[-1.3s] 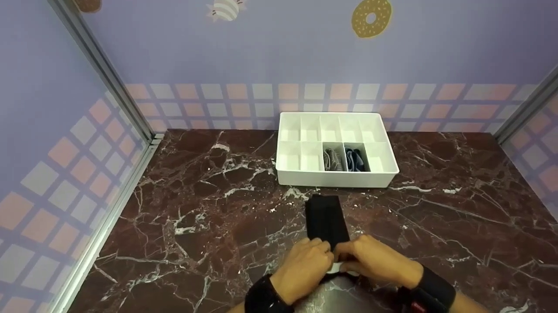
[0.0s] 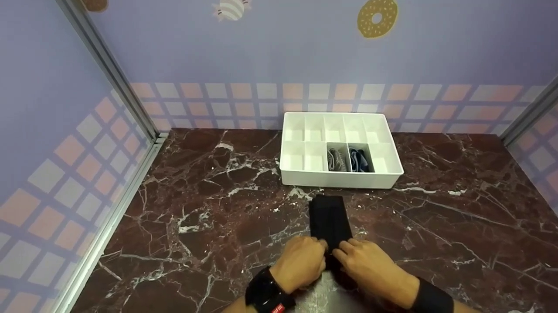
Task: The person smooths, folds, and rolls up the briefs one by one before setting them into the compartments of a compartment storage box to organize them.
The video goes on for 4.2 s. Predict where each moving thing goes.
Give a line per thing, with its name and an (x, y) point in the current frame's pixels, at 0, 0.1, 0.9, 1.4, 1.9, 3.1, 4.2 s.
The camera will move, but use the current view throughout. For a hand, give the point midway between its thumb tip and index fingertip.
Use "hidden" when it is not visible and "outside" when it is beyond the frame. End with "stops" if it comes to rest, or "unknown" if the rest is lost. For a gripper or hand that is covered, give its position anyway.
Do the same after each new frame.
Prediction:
left hand: (318, 252) (319, 247) (317, 251) (318, 248) (322, 236) (322, 244) (324, 237)
right hand: (336, 254) (335, 254) (336, 249) (339, 246) (339, 241) stops

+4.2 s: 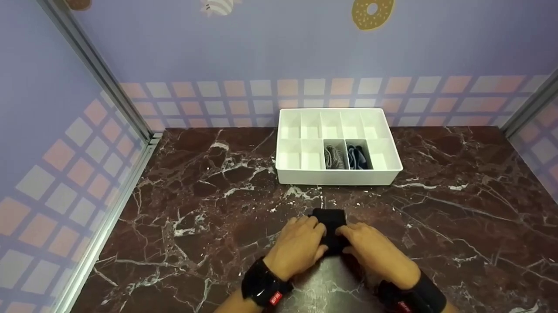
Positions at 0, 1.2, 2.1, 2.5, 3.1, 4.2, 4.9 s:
black briefs: (330, 230) (329, 244) (333, 247) (338, 248) (337, 231) (311, 151) hidden
left hand: (322, 238) (315, 248) (319, 241) (323, 240) (331, 243) (326, 235) unknown
right hand: (337, 238) (333, 248) (331, 241) (334, 236) (333, 228) (306, 135) unknown

